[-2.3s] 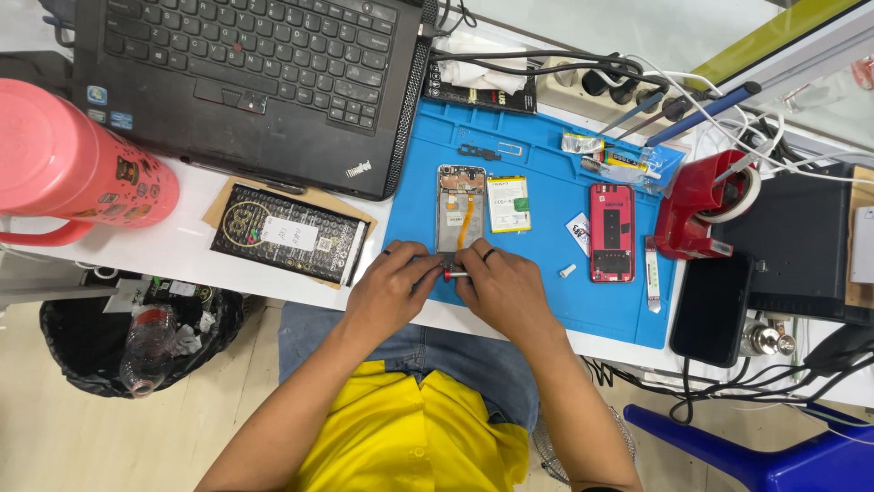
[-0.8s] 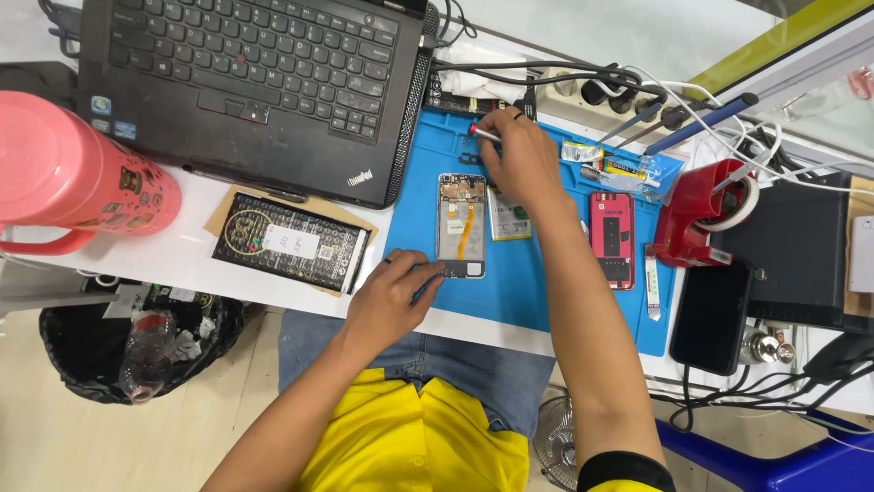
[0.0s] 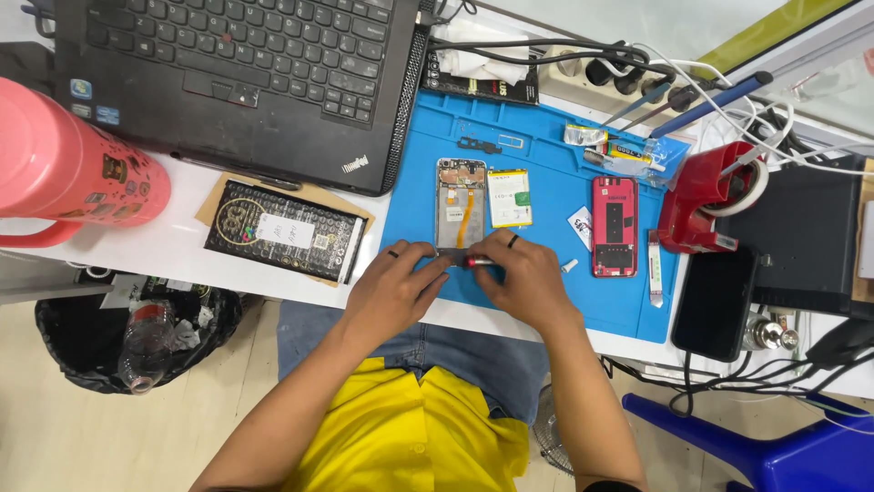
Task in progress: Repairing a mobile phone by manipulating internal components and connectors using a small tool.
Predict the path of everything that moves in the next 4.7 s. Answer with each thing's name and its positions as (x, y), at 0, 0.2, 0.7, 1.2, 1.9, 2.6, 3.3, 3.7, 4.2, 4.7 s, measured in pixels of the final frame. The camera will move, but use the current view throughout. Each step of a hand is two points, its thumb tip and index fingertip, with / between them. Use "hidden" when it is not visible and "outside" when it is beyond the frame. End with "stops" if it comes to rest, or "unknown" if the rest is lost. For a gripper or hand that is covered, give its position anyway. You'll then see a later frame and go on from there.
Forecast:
silver precision screwdriver with red cap: (485, 262) (476, 271) (466, 269) (469, 266) (467, 270) (465, 267) (459, 267) (455, 275) (478, 259) (488, 121)
left hand: (445, 273)/(450, 261) (444, 275)/(451, 264) (442, 274)/(448, 265) (442, 274)/(447, 265) (438, 268)/(446, 260) (432, 268)/(444, 261) stops
right hand: (482, 268)/(471, 254) (474, 269)/(469, 263) (470, 266)/(474, 259) (473, 269)/(474, 266) (471, 265)/(472, 260) (469, 265)/(469, 260) (472, 265)/(463, 254) (467, 270)/(461, 255) (476, 261)/(467, 238) (486, 135)/(477, 108)

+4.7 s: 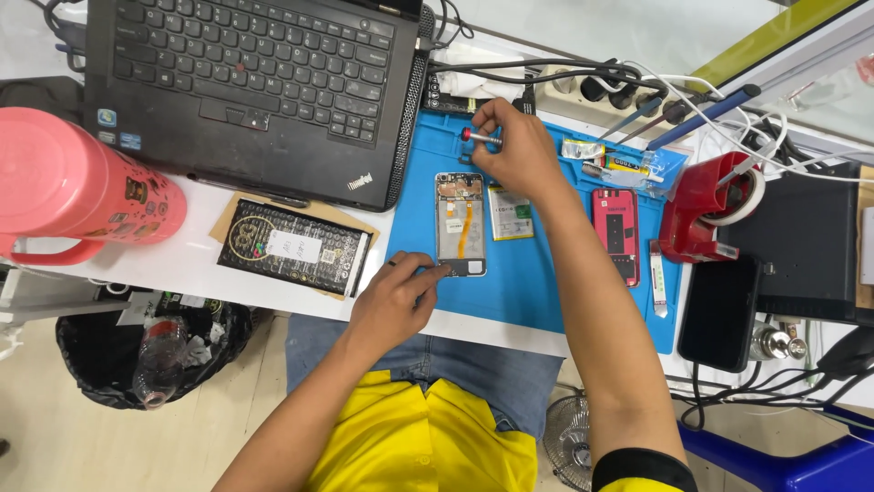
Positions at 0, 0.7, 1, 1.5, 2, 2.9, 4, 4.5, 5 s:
silver precision screwdriver with red cap: (488, 138) (499, 233) (486, 251) (468, 259) (458, 264) (450, 265) (451, 266) (452, 262) (486, 240)
right hand: (486, 151)/(476, 126) (504, 233)/(516, 217) (484, 259)/(515, 236) (468, 263)/(489, 248) (447, 263)/(466, 254) (445, 268)/(451, 258) (447, 270)/(448, 257) (450, 270)/(455, 256) (489, 243)/(520, 211)

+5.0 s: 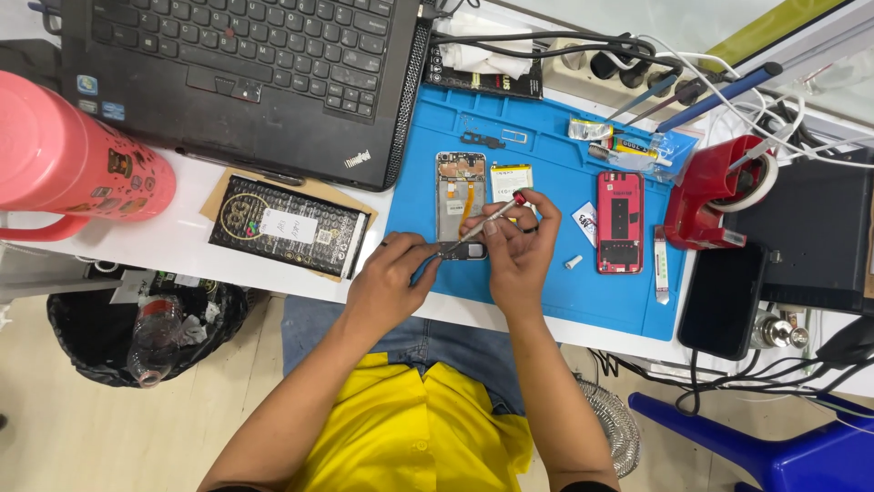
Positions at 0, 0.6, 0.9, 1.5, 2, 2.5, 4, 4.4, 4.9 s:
silver precision screwdriver with red cap: (488, 221) (476, 220) (494, 220) (478, 242) (471, 256) (467, 248) (499, 226) (531, 221) (526, 229)
left hand: (437, 258)/(439, 248) (425, 256)/(439, 244) (430, 258)/(439, 245) (440, 261)/(443, 249) (441, 260)/(441, 250) (441, 259)/(443, 249) (441, 263)/(445, 246) (454, 261)/(454, 241) (469, 253)/(474, 239)
right hand: (491, 225)/(524, 192) (478, 223)/(505, 187) (498, 223)/(529, 191) (477, 250)/(497, 226) (460, 261)/(476, 255) (474, 256)/(483, 248) (503, 225)/(533, 192) (539, 220)/(577, 198) (531, 231)/(578, 204)

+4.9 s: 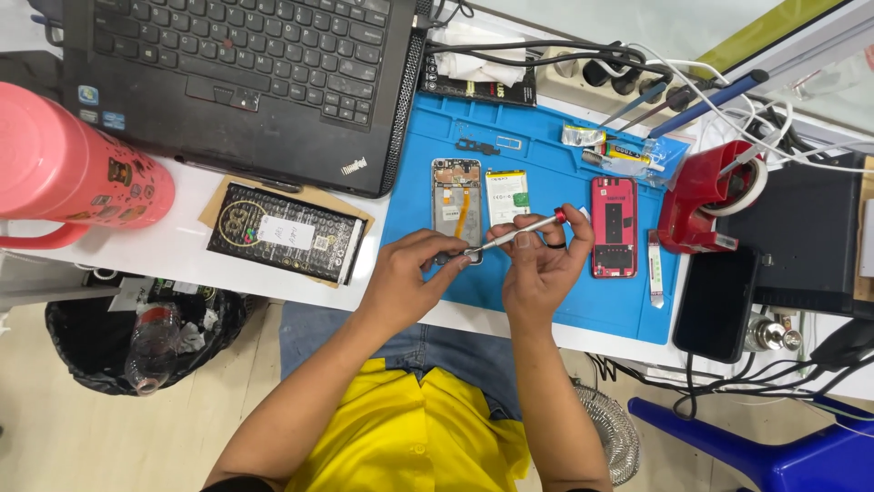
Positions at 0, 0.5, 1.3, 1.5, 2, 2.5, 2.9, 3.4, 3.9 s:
silver precision screwdriver with red cap: (519, 232) (522, 232) (571, 255) (581, 257) (574, 254) (577, 259) (599, 249) (583, 221) (584, 201)
left hand: (463, 257)/(468, 243) (466, 249)/(472, 244) (478, 227)/(484, 231) (473, 228)/(478, 228) (479, 246)/(486, 247) (479, 151)/(482, 154) (466, 134)/(465, 132) (488, 145)/(484, 144) (442, 257)/(444, 254)
right hand: (524, 234)/(570, 208) (521, 236)/(565, 212) (547, 259)/(602, 251) (552, 260)/(608, 254) (546, 256)/(595, 243) (557, 257)/(606, 249) (580, 248)/(623, 232) (553, 233)/(572, 208) (616, 223)/(617, 219)

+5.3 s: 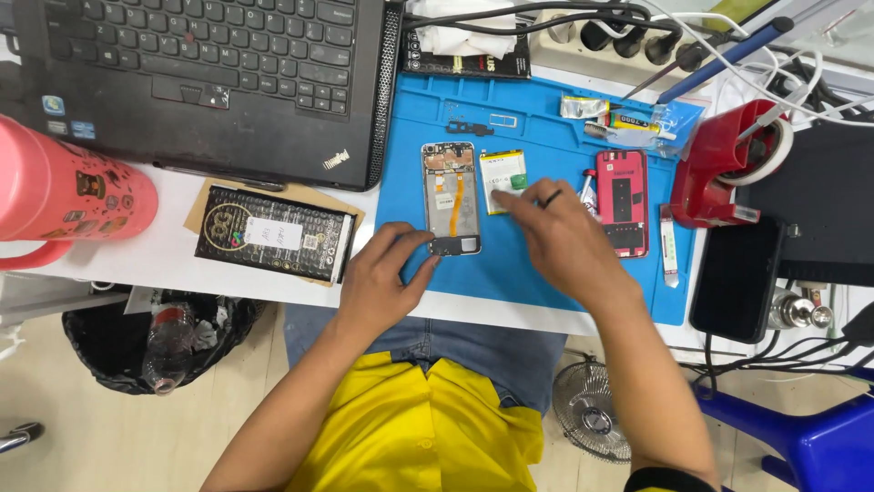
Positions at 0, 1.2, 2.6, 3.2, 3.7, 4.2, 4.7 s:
blue-gray metal tweezers: (542, 201) (510, 192) (509, 199) (477, 237) (474, 236) (474, 246) hidden
black phone speaker cover: (456, 245) (456, 245) (456, 245) (455, 247) (452, 247) (455, 254) (496, 285)
right hand: (526, 216)/(498, 202) (494, 218)/(489, 228) (490, 223)/(482, 232) (477, 257)/(470, 237) (476, 256)/(470, 234) (484, 258)/(477, 253) (532, 276)/(522, 292)

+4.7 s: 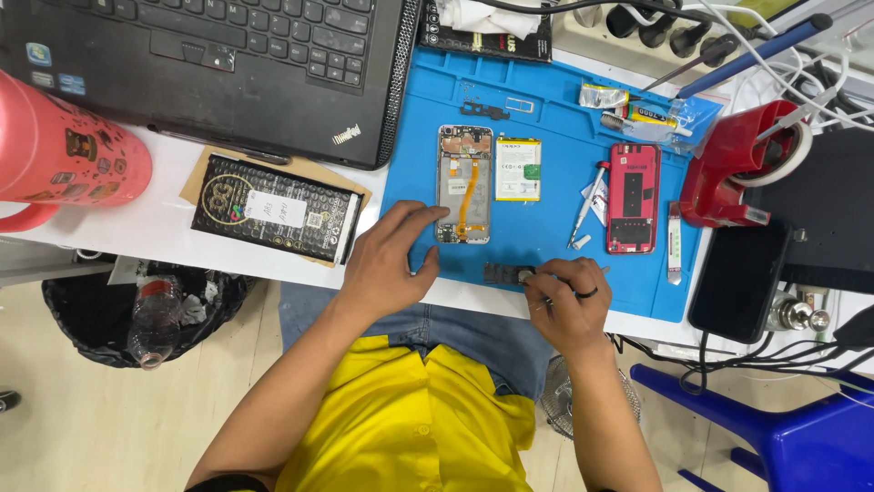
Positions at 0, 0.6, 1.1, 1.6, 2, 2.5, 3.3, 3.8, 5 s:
black phone speaker cover: (508, 275) (540, 251) (548, 247) (556, 246) (568, 245) (563, 241) (568, 237) (494, 228) (460, 233)
left hand: (431, 249)/(447, 214) (439, 247)/(451, 244) (455, 254)/(463, 244) (444, 247)/(454, 230) (423, 228)/(438, 211) (439, 244)/(452, 233) (409, 229)/(432, 216) (433, 238)/(445, 221) (409, 230)/(431, 205)
right hand: (540, 268)/(530, 283) (557, 255)/(555, 268) (561, 252)/(561, 264) (563, 250)/(569, 262) (571, 250)/(577, 258) (565, 247)/(572, 253) (566, 253)/(580, 253) (522, 240)/(520, 229) (477, 244)/(476, 224)

